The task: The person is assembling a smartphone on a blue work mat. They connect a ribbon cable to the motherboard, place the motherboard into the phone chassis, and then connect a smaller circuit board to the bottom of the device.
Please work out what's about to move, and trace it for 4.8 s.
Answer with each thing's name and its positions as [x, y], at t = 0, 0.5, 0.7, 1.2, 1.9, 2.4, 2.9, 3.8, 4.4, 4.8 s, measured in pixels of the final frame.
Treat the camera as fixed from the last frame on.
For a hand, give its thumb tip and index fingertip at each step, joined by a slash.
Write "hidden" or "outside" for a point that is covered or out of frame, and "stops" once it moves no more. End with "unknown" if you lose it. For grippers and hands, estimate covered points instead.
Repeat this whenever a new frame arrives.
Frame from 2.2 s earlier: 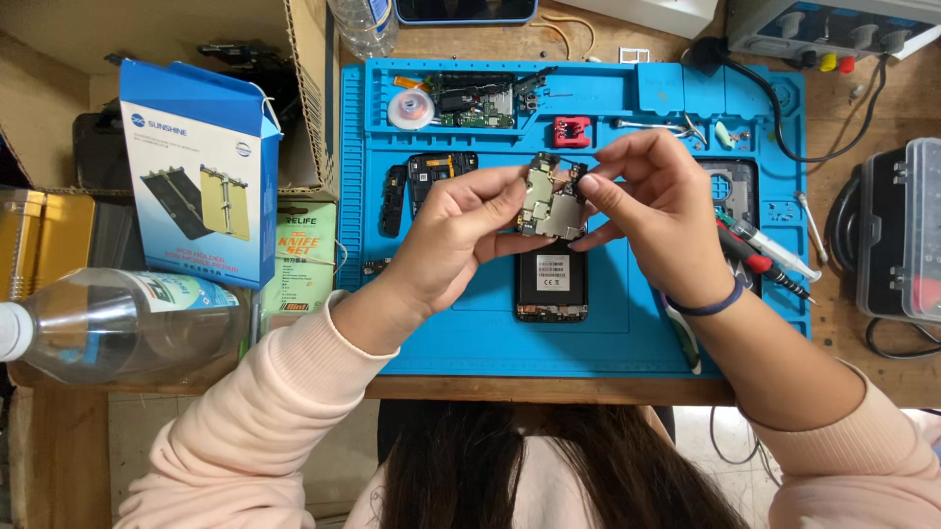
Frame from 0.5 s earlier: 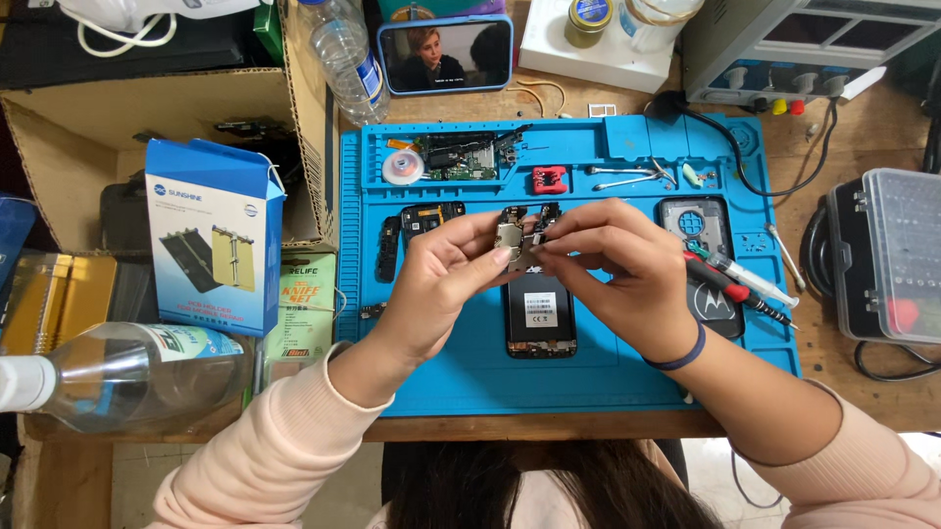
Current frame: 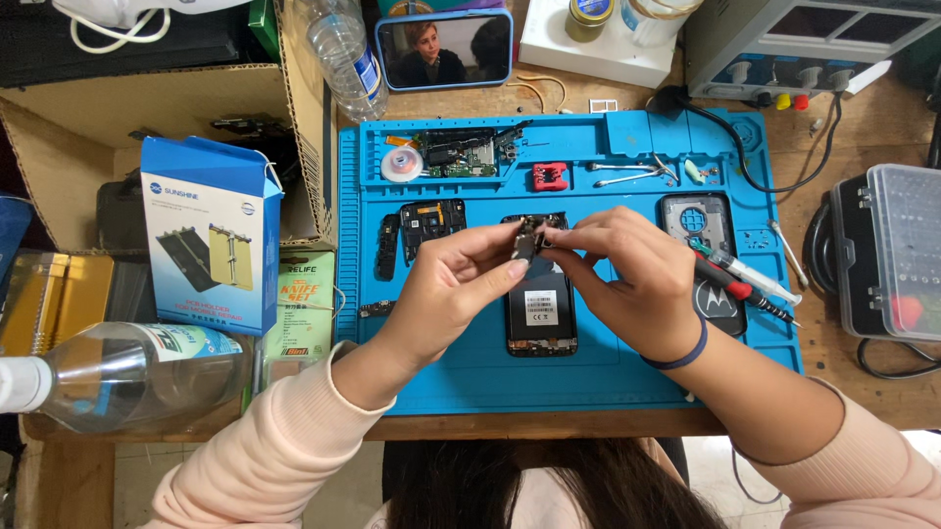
smartphone motherboard: [529, 242] [532, 248] [536, 251] [534, 248] [532, 247] [537, 249] [541, 254] [555, 207] [546, 221] [535, 244]
left hand: [527, 265]/[534, 224] [511, 248]/[532, 226] [520, 257]/[535, 233] [519, 262]/[530, 231] [521, 264]/[532, 233] [524, 268]/[535, 234] [532, 277]/[540, 233] [493, 262]/[509, 187] [511, 240]/[495, 199] [529, 256]/[528, 236]
right hand: [551, 240]/[551, 234] [554, 241]/[544, 246] [556, 238]/[553, 240] [560, 234]/[555, 235] [544, 250]/[543, 249] [560, 239]/[559, 232] [561, 244]/[564, 233] [563, 228]/[555, 190] [560, 222]/[564, 210] [554, 248]/[547, 228]

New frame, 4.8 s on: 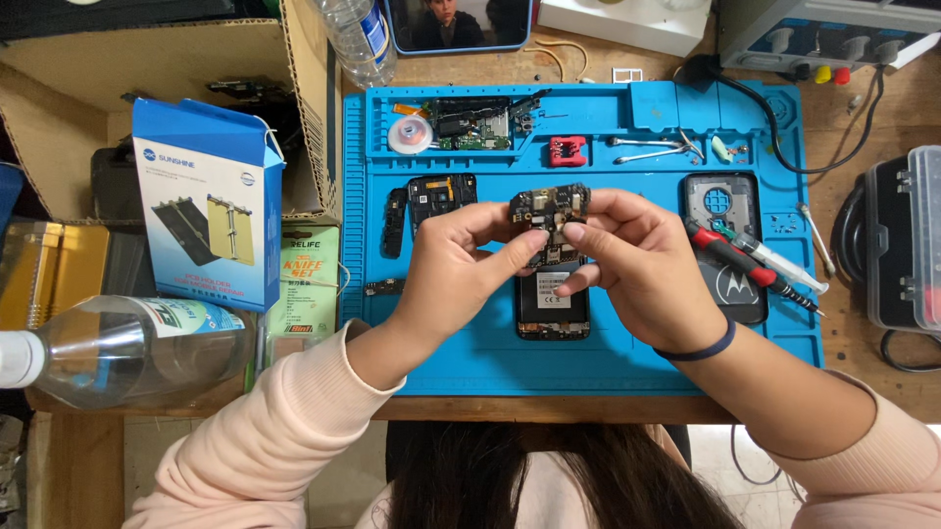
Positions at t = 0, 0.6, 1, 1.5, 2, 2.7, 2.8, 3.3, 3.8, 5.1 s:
smartphone motherboard: [550, 223] [567, 241] [575, 249] [576, 257] [577, 258] [564, 244] [564, 245] [573, 246] stops
left hand: [544, 236]/[543, 215] [540, 256]/[554, 220] [542, 255]/[564, 224] [543, 258]/[565, 227] [547, 261]/[570, 227] [554, 250]/[558, 222] [548, 254]/[560, 230] [553, 269]/[564, 231] [546, 259]/[555, 232] [552, 276]/[559, 257]
right hand: [570, 228]/[563, 206] [553, 266]/[565, 231] [547, 270]/[557, 247] [547, 276]/[559, 252] [550, 275]/[563, 257] [554, 246]/[565, 242] [555, 249]/[565, 245] [564, 247]/[573, 244] [562, 257]/[567, 237] [569, 246]/[569, 250]

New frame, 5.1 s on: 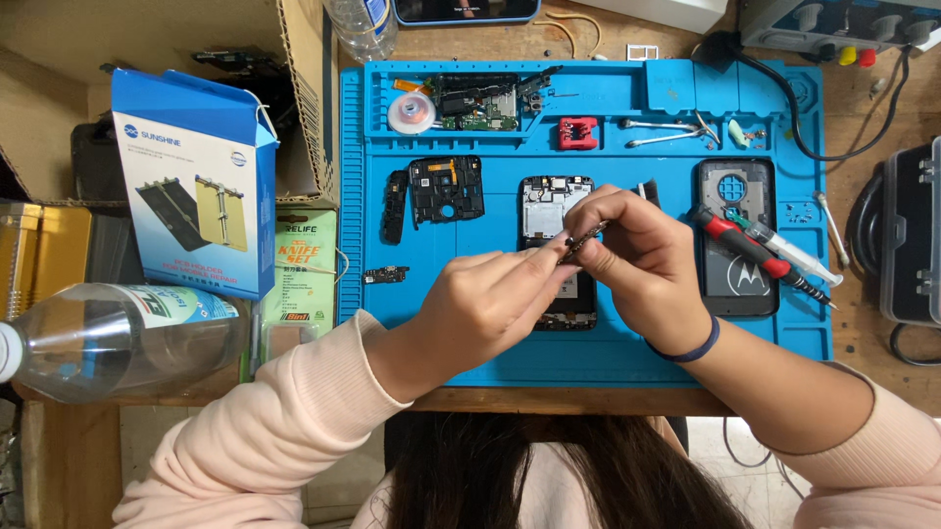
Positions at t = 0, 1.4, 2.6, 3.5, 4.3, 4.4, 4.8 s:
smartphone motherboard: [582, 240] [555, 216] [555, 207] [563, 203] [561, 213] [562, 216] [556, 223]
left hand: [561, 265]/[570, 245] [539, 195]/[552, 194] [539, 202]/[548, 189] [551, 220]/[557, 219] [546, 232]/[537, 251] [555, 235]/[555, 223] [563, 238]/[557, 224]
right hand: [580, 233]/[578, 237] [585, 213]/[593, 210] [586, 203]/[589, 197] [596, 200]/[602, 191] [581, 233]/[599, 197] [581, 238]/[602, 201] [575, 242]/[599, 210]

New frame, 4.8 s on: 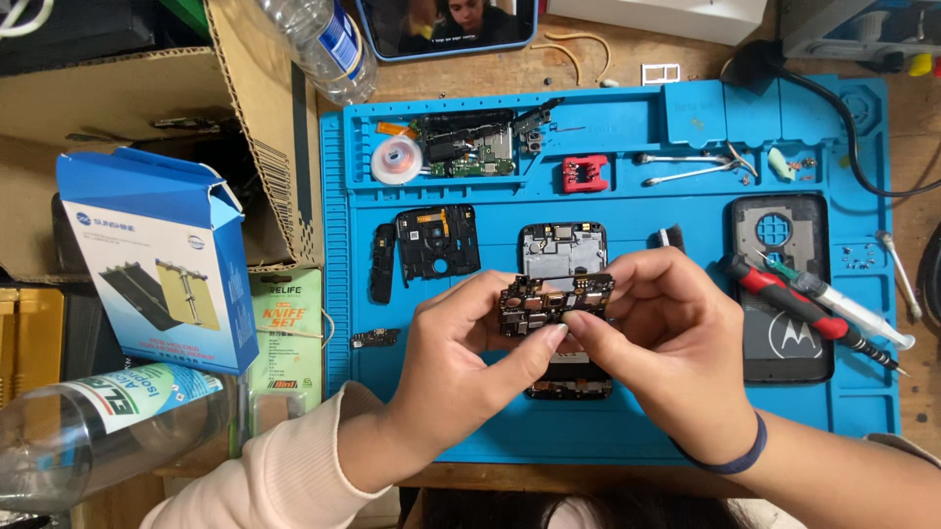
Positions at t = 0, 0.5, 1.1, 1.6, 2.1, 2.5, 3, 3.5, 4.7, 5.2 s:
left hand: [560, 333]/[555, 309] [549, 336]/[551, 315] [533, 323]/[527, 333] [549, 330]/[556, 323] [547, 329]/[551, 326] [545, 329]/[550, 329] [536, 317]/[553, 317] [536, 318]/[559, 314] [532, 316]/[535, 341] [540, 325]/[565, 333]
right hand: [578, 323]/[607, 284] [580, 334]/[609, 294] [570, 349]/[595, 286] [575, 326]/[601, 280] stops

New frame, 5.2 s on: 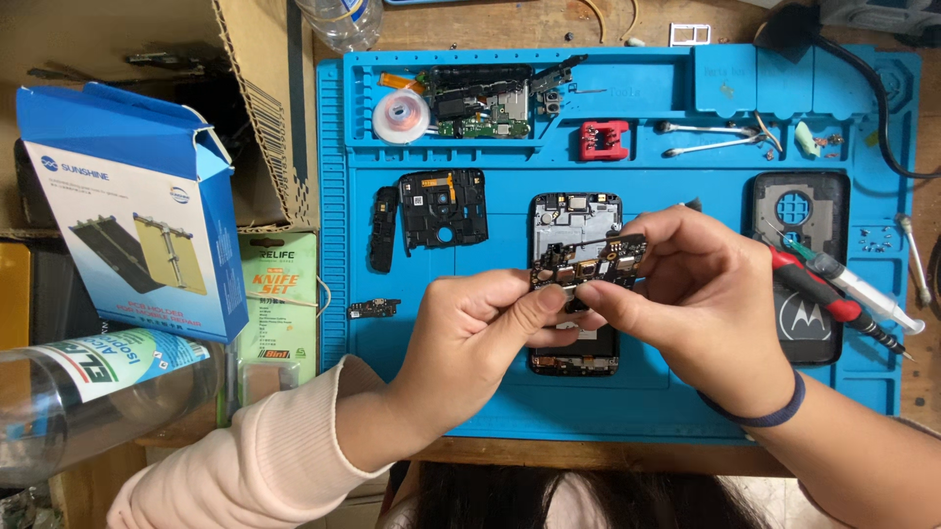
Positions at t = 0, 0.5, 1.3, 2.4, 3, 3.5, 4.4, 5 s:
smartphone motherboard: [587, 267] [579, 260] [568, 261] [561, 249] [576, 262] [583, 225] [583, 233] [584, 235]
left hand: [560, 298]/[583, 307] [553, 287]/[580, 289] [550, 284]/[573, 288] [539, 262]/[555, 284] [545, 266]/[541, 308] [537, 244]/[543, 188] [543, 255]/[542, 194] [554, 269]/[552, 203]
right hand: [590, 298]/[625, 251] [584, 289]/[609, 244] [597, 276]/[611, 259] [584, 282]/[592, 186] [612, 298]/[612, 222] [611, 251]/[610, 198] [628, 230]/[607, 206] [627, 229]/[603, 205]

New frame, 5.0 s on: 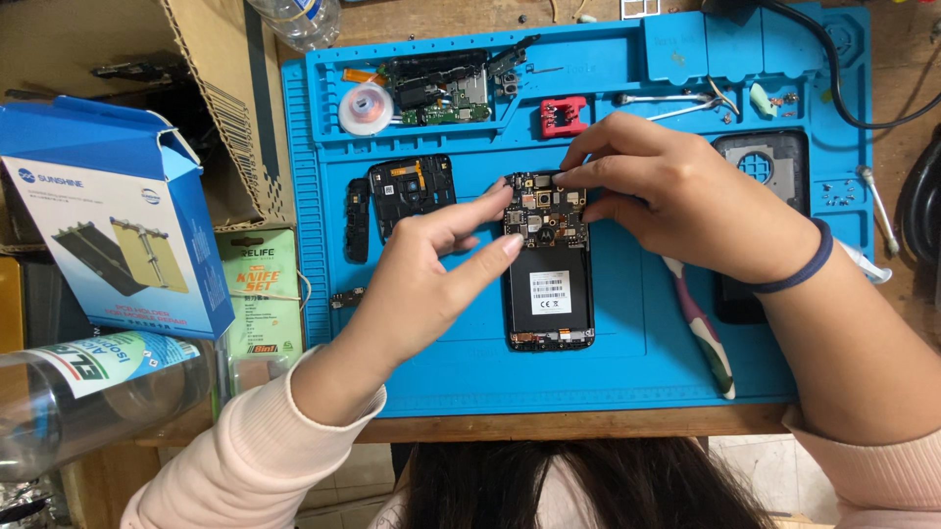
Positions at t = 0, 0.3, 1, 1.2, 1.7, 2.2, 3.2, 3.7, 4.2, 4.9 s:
left hand: [514, 243]/[513, 182] [520, 252]/[515, 183] [514, 259]/[529, 221] [518, 262]/[530, 222] [521, 263]/[530, 222] [519, 264]/[529, 224] [517, 255]/[522, 175] [516, 252]/[520, 191] [520, 253]/[505, 170] [523, 253]/[514, 178]
right hand: [589, 202]/[562, 180] [589, 204]/[567, 180] [582, 227]/[570, 190] [580, 225]/[566, 186] [579, 226]/[552, 159] [578, 238]/[564, 163] [580, 235]/[571, 168] [575, 246]/[570, 173] [578, 260]/[574, 180] [575, 259]/[567, 170]

